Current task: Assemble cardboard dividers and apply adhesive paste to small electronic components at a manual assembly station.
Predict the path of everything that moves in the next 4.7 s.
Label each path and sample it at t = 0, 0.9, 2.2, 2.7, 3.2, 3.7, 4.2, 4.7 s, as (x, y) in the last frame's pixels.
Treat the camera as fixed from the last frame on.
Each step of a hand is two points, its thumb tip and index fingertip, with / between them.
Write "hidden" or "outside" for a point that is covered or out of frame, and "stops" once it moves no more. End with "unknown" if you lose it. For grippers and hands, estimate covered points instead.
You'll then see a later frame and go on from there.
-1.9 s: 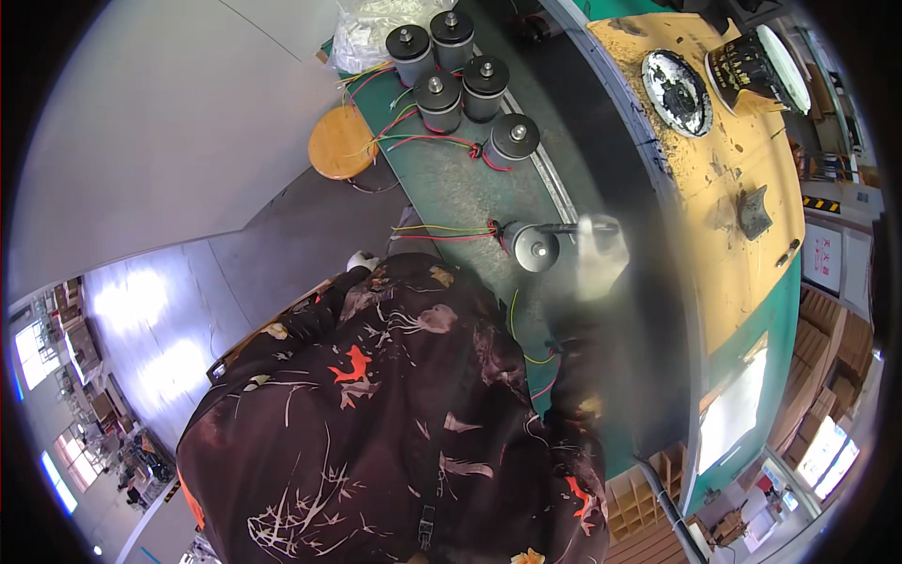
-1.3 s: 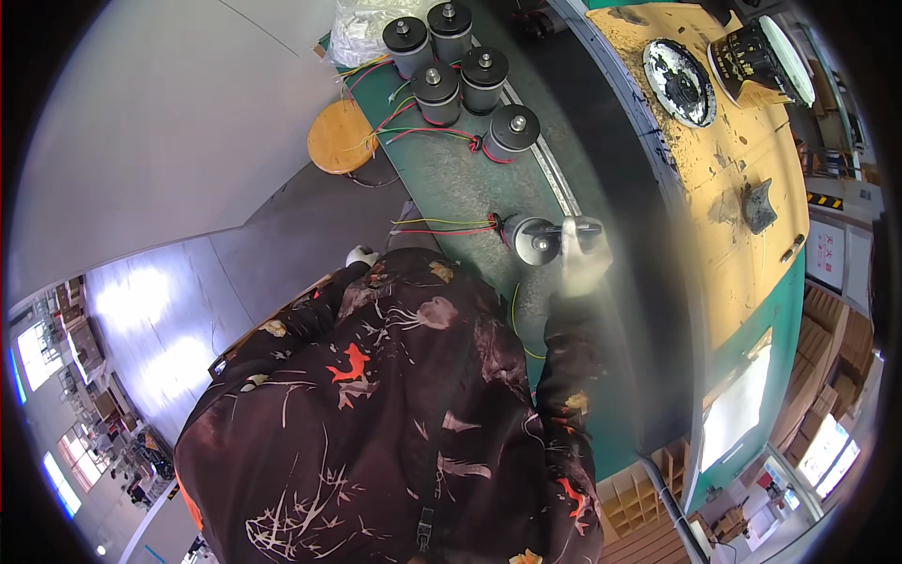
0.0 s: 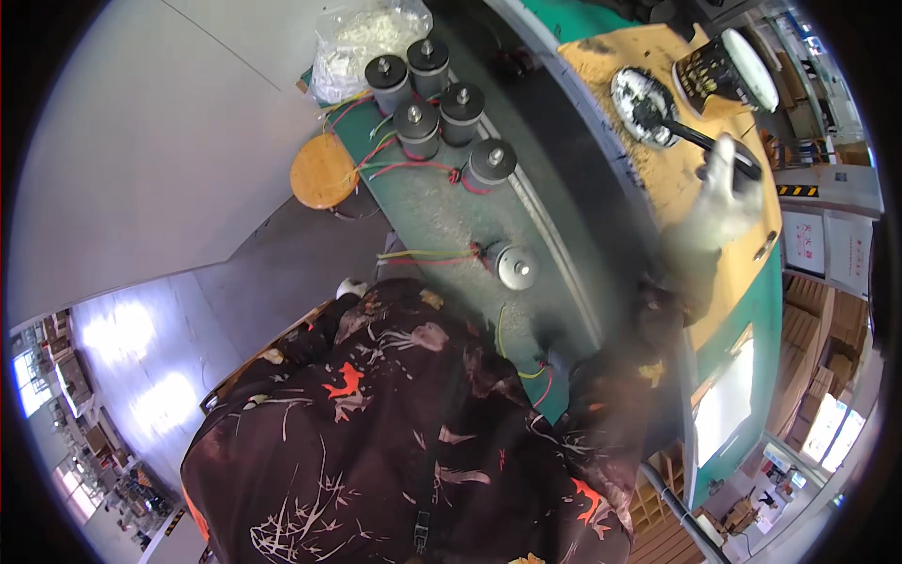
black paste brush: (708, 145) (543, 298) (702, 244) (702, 244) (702, 244) (702, 244) hidden hidden
gray cylindrical motor with wires: (512, 265) (512, 265) (512, 265) (476, 254) (363, 358) (274, 367) (301, 389) (352, 436)
gray cylindrical motor with wires: (489, 164) (489, 164) (489, 164) (486, 147) (458, 203) (423, 281) (476, 373) (487, 459)
left hand: (365, 284)/(359, 284) (355, 276)/(348, 272) (476, 271)/(479, 260) (487, 135)/(496, 157) (469, 181)/(474, 184) (427, 268)/(427, 267) (478, 357)/(474, 355) (485, 454)/(488, 449)
right hand: (725, 144)/(721, 152) (552, 292)/(555, 294) (551, 290)/(524, 275) (505, 271)/(499, 257) (362, 366)/(376, 356) (263, 380)/(281, 372) (292, 404)/(303, 393) (354, 450)/(360, 440)

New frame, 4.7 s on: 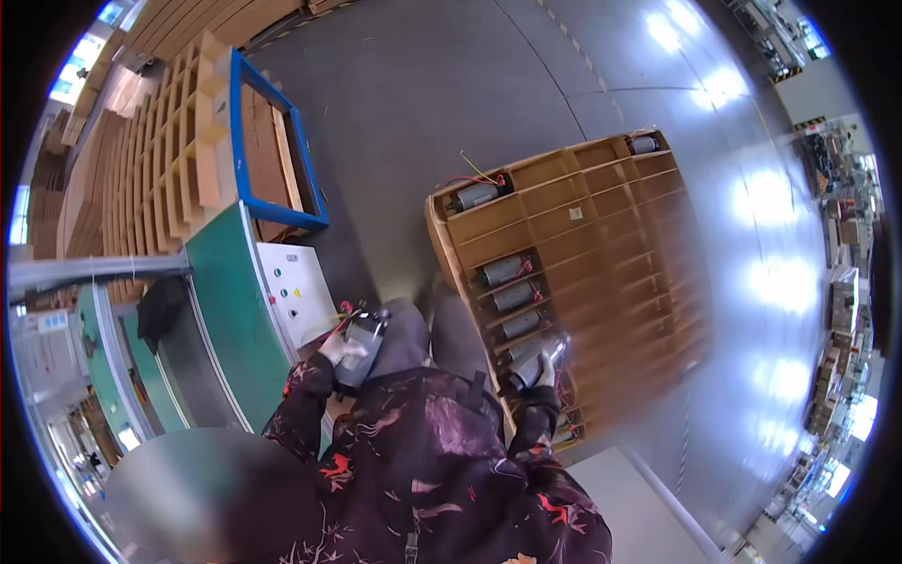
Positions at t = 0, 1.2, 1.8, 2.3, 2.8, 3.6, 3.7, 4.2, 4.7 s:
gray cylindrical motor with wires: (538, 361) (500, 255) stops
gray cylindrical motor with wires: (359, 348) (486, 217) (487, 224) stops
left hand: (363, 353)/(362, 343) (502, 228)/(491, 222) (479, 269)/(474, 274) (475, 279)/(471, 273) (482, 283)/(481, 273) (479, 259)/(480, 244) (479, 258)/(480, 245) (475, 235)/(468, 221) (470, 230)/(466, 213)
right hand: (543, 350)/(533, 346) (498, 250)/(506, 257) (503, 263)/(499, 242) (495, 280)/(494, 265) (504, 227)/(509, 212) (489, 248)/(489, 237) (487, 239)/(487, 227) (489, 216)/(488, 197) (483, 226)/(483, 210)

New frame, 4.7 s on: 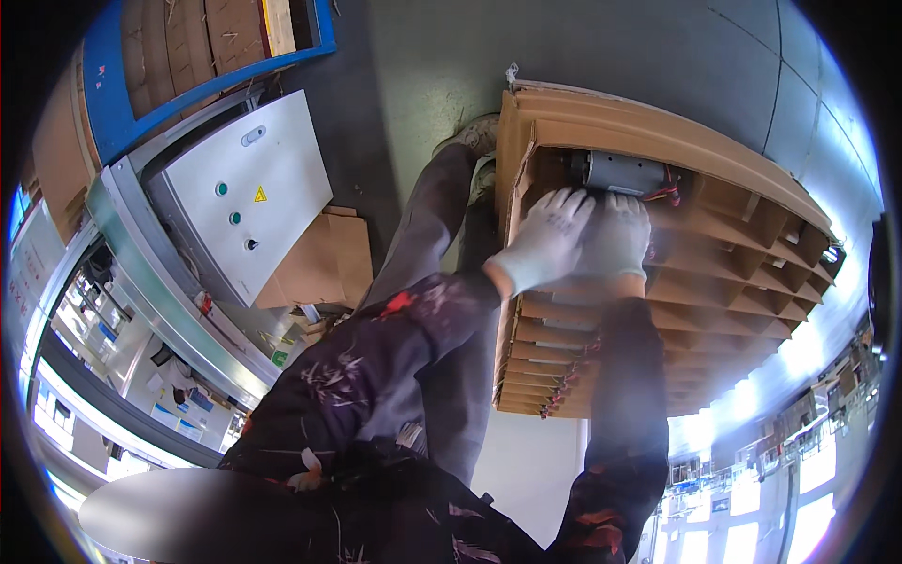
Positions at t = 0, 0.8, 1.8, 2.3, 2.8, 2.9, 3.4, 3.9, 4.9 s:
gray cylindrical motor with wires: hidden hidden (345, 439) (347, 440) (335, 434) (337, 441) (463, 486) (516, 484) (570, 416)
gray cylindrical motor with wires: hidden hidden (323, 454) (323, 454) (328, 457) (327, 457) (343, 441) (418, 445) (498, 470)
left hand: (572, 245)/(582, 203) (365, 338)/(347, 320) (365, 441)/(368, 445) (374, 450)/(378, 445) (332, 450)/(330, 442) (327, 449)/(324, 441) (335, 435)/(339, 428) (415, 442)/(422, 432) (497, 470)/(499, 454)
right hand: (593, 221)/(609, 190) (580, 304)/(593, 289) (333, 428)/(335, 417) (330, 446)/(342, 446) (324, 444)/(332, 433) (328, 453)/(333, 439) (467, 500)/(459, 481) (521, 493)/(520, 477) (571, 426)/(583, 405)

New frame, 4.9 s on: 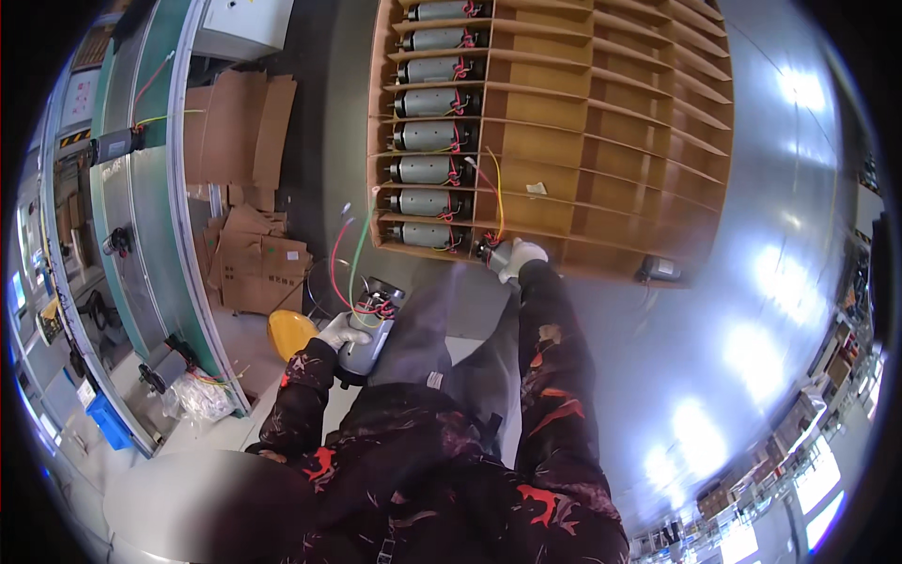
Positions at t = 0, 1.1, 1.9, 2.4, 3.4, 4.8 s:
gray cylindrical motor with wires: (500, 255) (516, 242) stops
gray cylindrical motor with wires: (366, 331) (616, 268) (601, 256) stops
left hand: (368, 343)/(376, 319) (603, 281)/(599, 254) (579, 275)/(575, 275) (566, 287)/(560, 282) (643, 293)/(650, 282) (503, 285)/(496, 256)
right hand: (506, 281)/(519, 249) (578, 334)/(572, 325) (605, 293)/(610, 274) (594, 283)/(599, 263) (664, 279)/(670, 279) (502, 269)/(500, 255)

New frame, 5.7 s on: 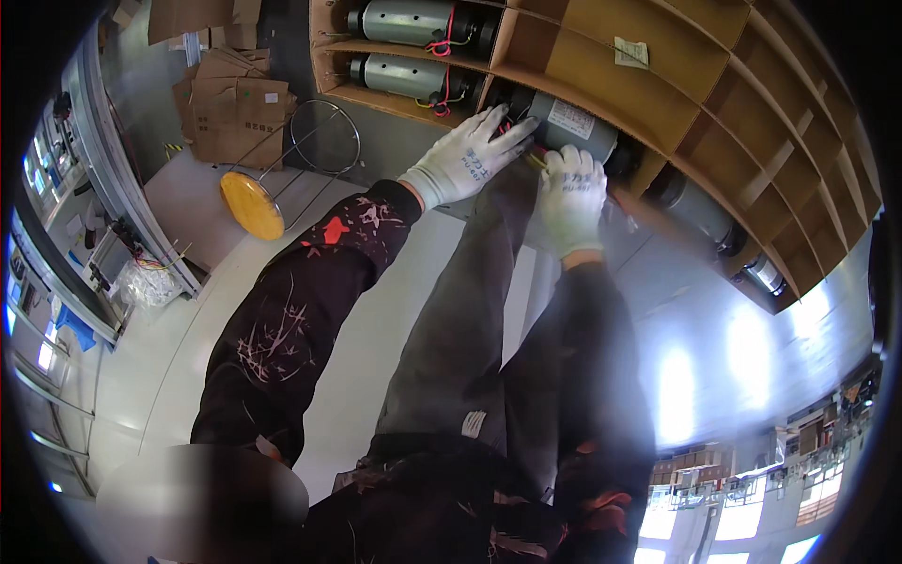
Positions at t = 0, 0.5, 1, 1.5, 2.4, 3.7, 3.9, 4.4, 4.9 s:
gray cylindrical motor with wires: (571, 130) (574, 131) (567, 128) (563, 125) (568, 110) hidden hidden hidden hidden
left hand: (501, 156)/(528, 137) (500, 153)/(523, 135) (499, 150)/(519, 131) (518, 146)/(523, 123) (427, 358)/(418, 354) (220, 176)/(240, 179) (218, 161)/(240, 163) (128, 193)/(144, 191) (89, 158)/(103, 156)
right hand: (550, 173)/(553, 163) (524, 183)/(544, 150) (515, 176)/(539, 141) (541, 174)/(556, 156) (664, 277)/(668, 261) unknown

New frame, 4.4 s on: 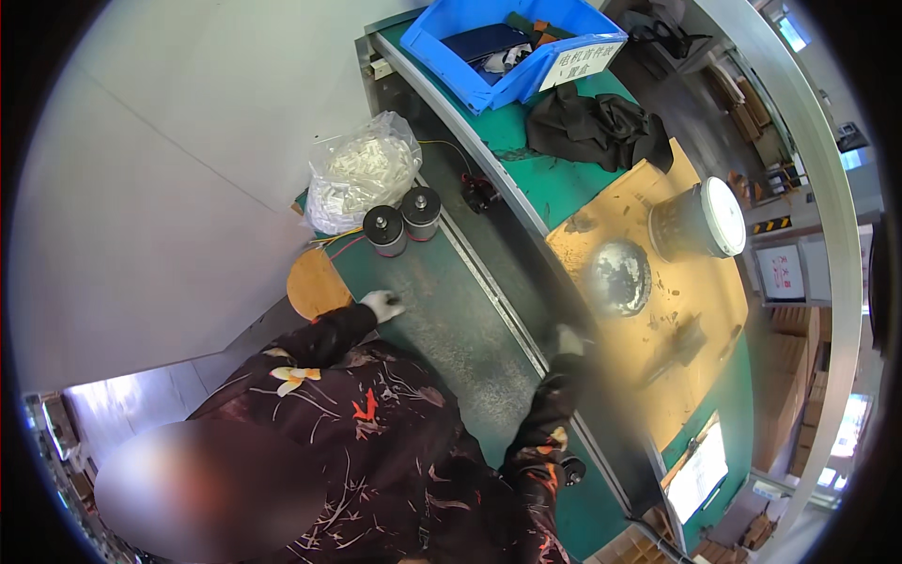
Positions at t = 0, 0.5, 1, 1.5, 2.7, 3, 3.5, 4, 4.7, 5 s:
black paste brush: (660, 369) (660, 369) (660, 369) (659, 366) (568, 335) (519, 351) (561, 408) (534, 439) (547, 526) (545, 515)
gray cylindrical motor with wires: hidden (461, 322) (474, 332) (475, 375) (468, 366) (468, 366) (475, 365) (460, 276) (470, 300) (470, 300)
gray cylindrical motor with wires: (569, 470) (569, 470) (569, 470) (569, 470) (569, 470) hidden hidden hidden (571, 472) (553, 451)
left hand: (400, 312)/(392, 302) (466, 344)/(466, 320) (475, 353)/(484, 325) (468, 370)/(477, 339) (339, 381)/(334, 386) (351, 375)/(340, 374) (474, 366)/(483, 328) (457, 272)/(460, 236) (551, 474)/(582, 455) (537, 455)/(565, 429)
right hand: (554, 324)/(552, 325) (427, 350)/(429, 341) (491, 386)/(493, 375) (657, 378)/(659, 360) (582, 327)/(586, 325) (528, 343)/(531, 341) (578, 406)/(573, 402) (553, 445)/(546, 444) (554, 535)/(551, 528) (554, 526)/(550, 519)

